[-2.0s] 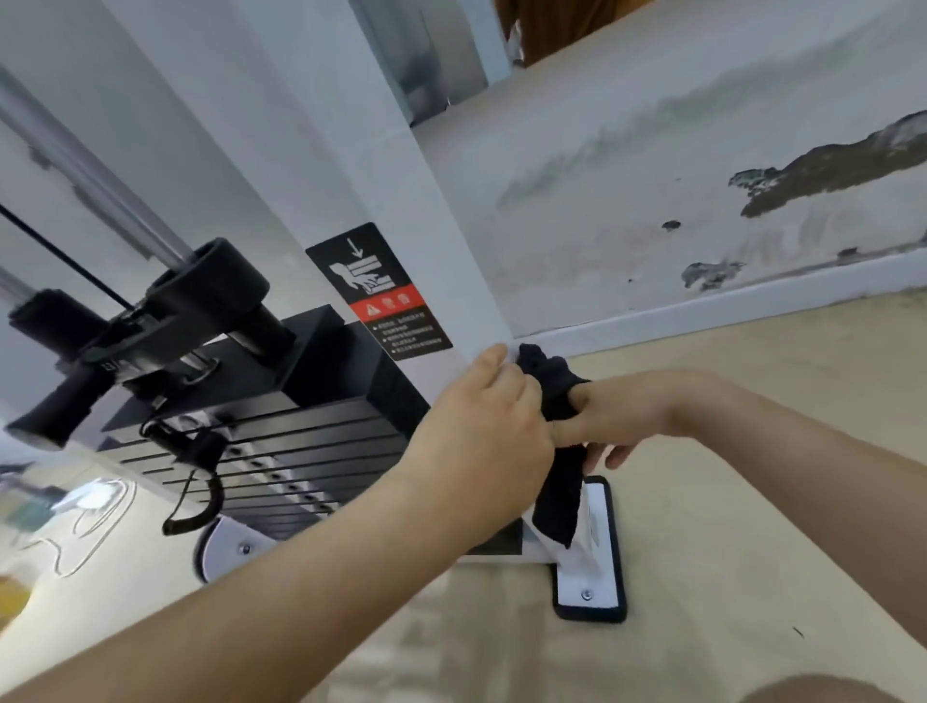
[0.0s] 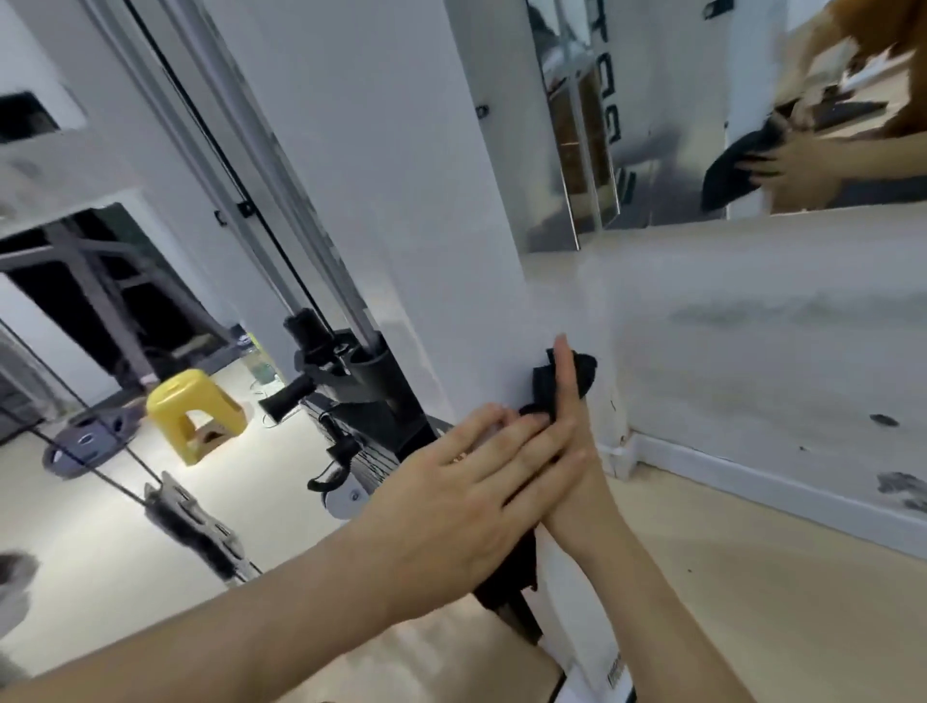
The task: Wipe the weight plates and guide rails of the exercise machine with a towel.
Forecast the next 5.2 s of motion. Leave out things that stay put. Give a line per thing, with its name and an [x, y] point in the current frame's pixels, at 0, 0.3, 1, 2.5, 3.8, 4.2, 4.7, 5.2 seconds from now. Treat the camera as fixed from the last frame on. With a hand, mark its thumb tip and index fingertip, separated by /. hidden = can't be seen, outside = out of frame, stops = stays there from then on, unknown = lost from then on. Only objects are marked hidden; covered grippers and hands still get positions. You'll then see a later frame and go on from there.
black towel: [539, 420] [535, 459] [421, 253] outside hidden hidden hidden hidden
left hand: [523, 500]/[554, 439] [501, 429]/[514, 413] [364, 151]/[365, 177] unknown

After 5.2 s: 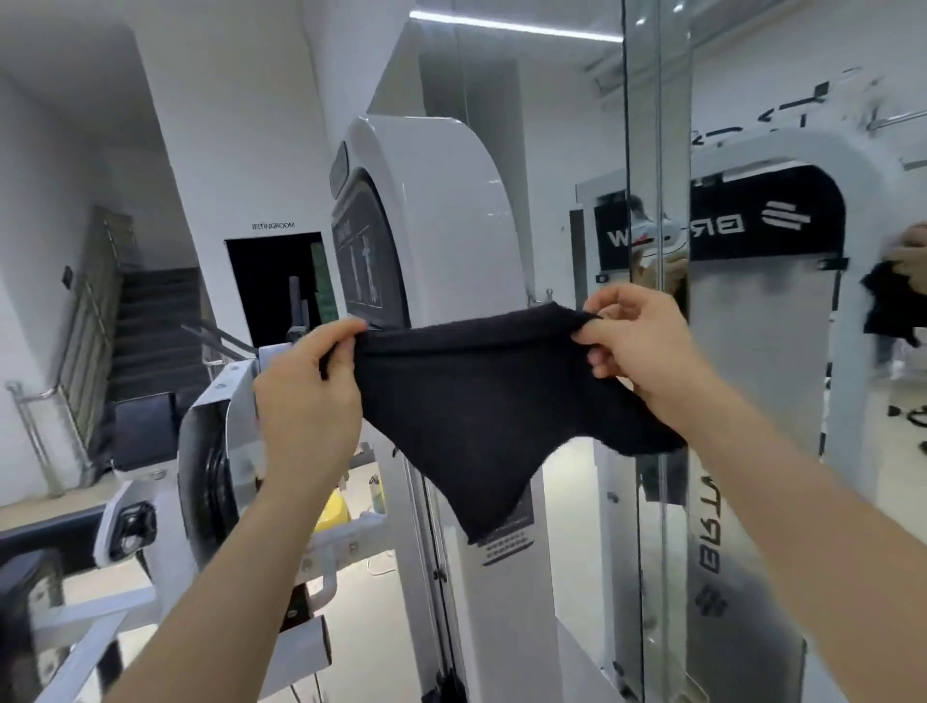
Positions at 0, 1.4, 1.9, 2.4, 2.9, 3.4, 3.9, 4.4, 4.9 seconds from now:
black towel: [490, 399] [451, 318] [426, 167] [398, 165] [485, 409] [446, 377] [367, 326] [390, 336] [385, 330]
left hand: [346, 337]/[377, 320] [437, 306]/[394, 259] [367, 102]/[376, 135] [341, 130]/[356, 102] [433, 418]/[427, 367] [373, 322]/[374, 316] [320, 260]/[303, 214] [354, 284]/[357, 289] [337, 297]/[341, 271]
right hand: [576, 333]/[578, 320] [469, 307]/[488, 234] [393, 105]/[396, 139] [329, 125]/[346, 141] [429, 402]/[427, 343] [368, 302]/[333, 259] [326, 278]/[313, 269] [354, 288]/[365, 246] [353, 293]/[362, 270]

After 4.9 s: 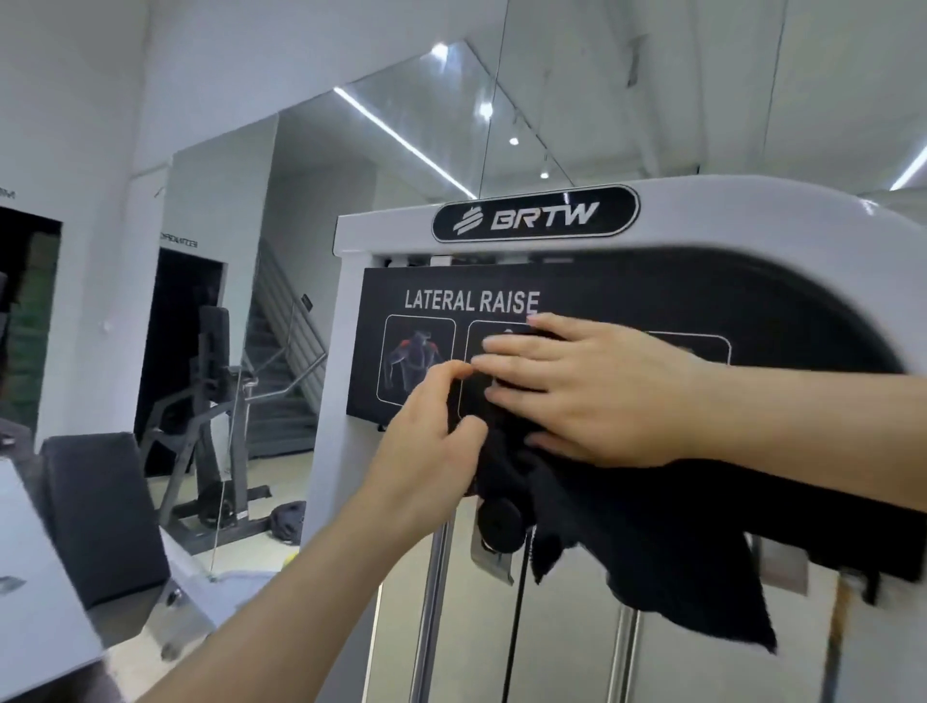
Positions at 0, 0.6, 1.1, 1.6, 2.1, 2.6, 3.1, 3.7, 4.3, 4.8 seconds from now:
black towel: [630, 515] [434, 379] [438, 435] [560, 361] [724, 405] outside outside outside outside outside
left hand: [475, 417]/[489, 371] [422, 431]/[416, 408] [383, 398]/[394, 345] [481, 440]/[520, 399] [660, 428]/[703, 365] outside outside outside outside outside
right hand: [529, 422]/[503, 375] [419, 317]/[404, 288] [415, 401]/[401, 380] [588, 335]/[555, 305] [759, 357]/[720, 285] outside/[853, 437] outside outside outside outside

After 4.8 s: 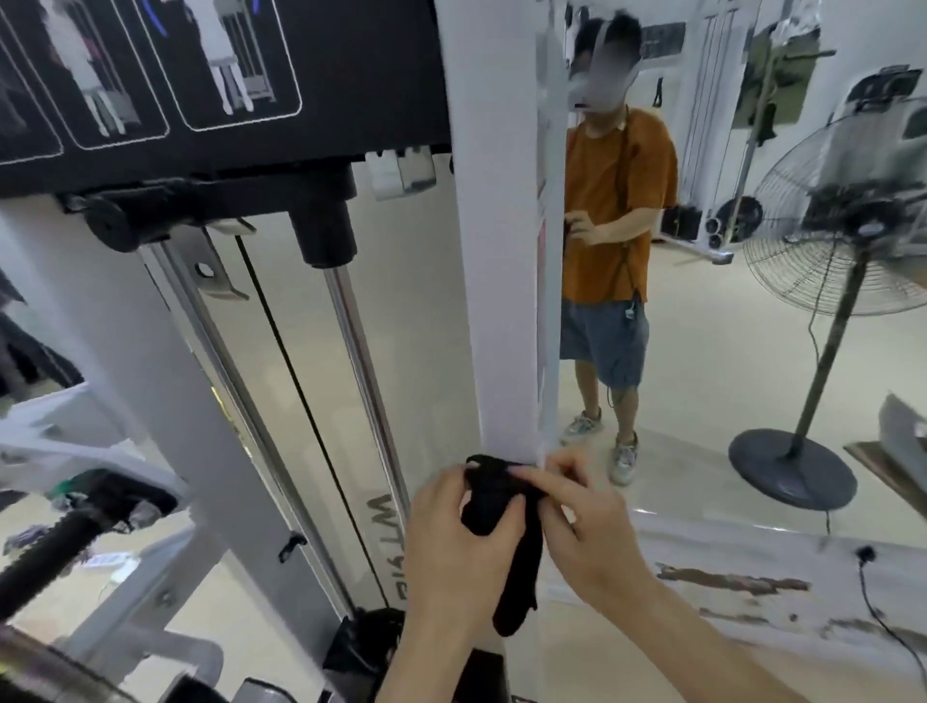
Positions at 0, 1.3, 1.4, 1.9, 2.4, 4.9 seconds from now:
black towel: [507, 515] [586, 318] [582, 419] [569, 369] [600, 343] hidden
left hand: [517, 491]/[501, 477] [502, 327]/[464, 267] [511, 422]/[494, 366] [526, 308]/[547, 269] [559, 217]/[543, 241] unknown
right hand: [546, 481]/[512, 459] [516, 232]/[551, 181] [504, 354]/[546, 294] [542, 225]/[542, 181] [591, 246]/[578, 215] unknown

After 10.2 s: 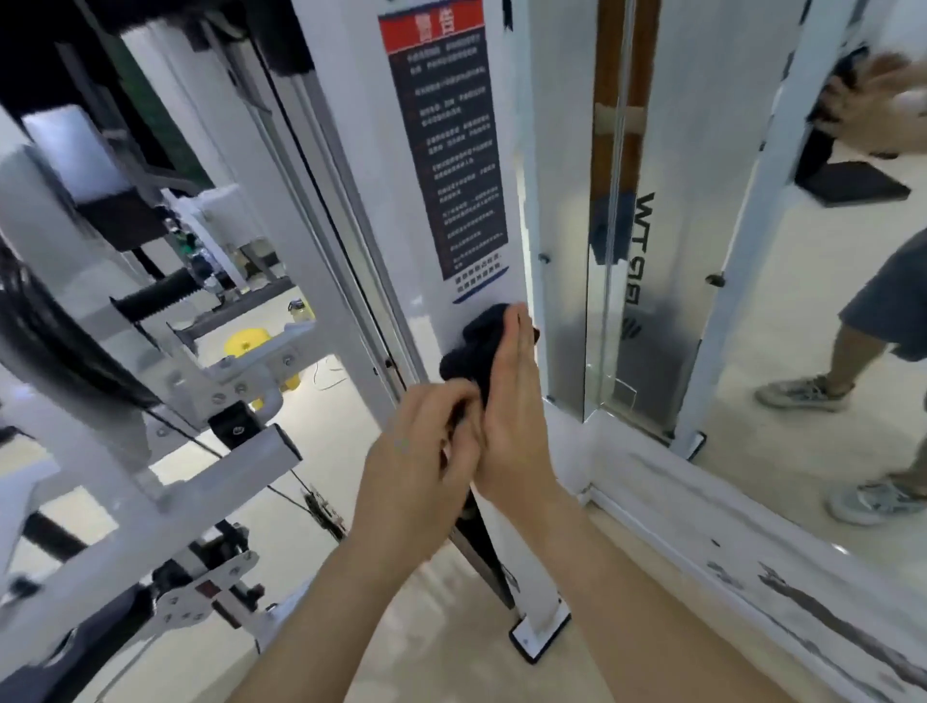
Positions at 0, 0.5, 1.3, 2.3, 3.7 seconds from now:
black towel: [481, 352] [514, 488] [523, 577] [541, 573] [529, 588]
left hand: [468, 417]/[484, 387] [484, 547]/[510, 516] [512, 598]/[524, 591] [519, 602]/[519, 590] [500, 602]/[513, 589]
right hand: [473, 374]/[513, 309] [502, 489]/[490, 472] [542, 576]/[542, 577] [601, 565]/[595, 562] [504, 585]/[552, 547]

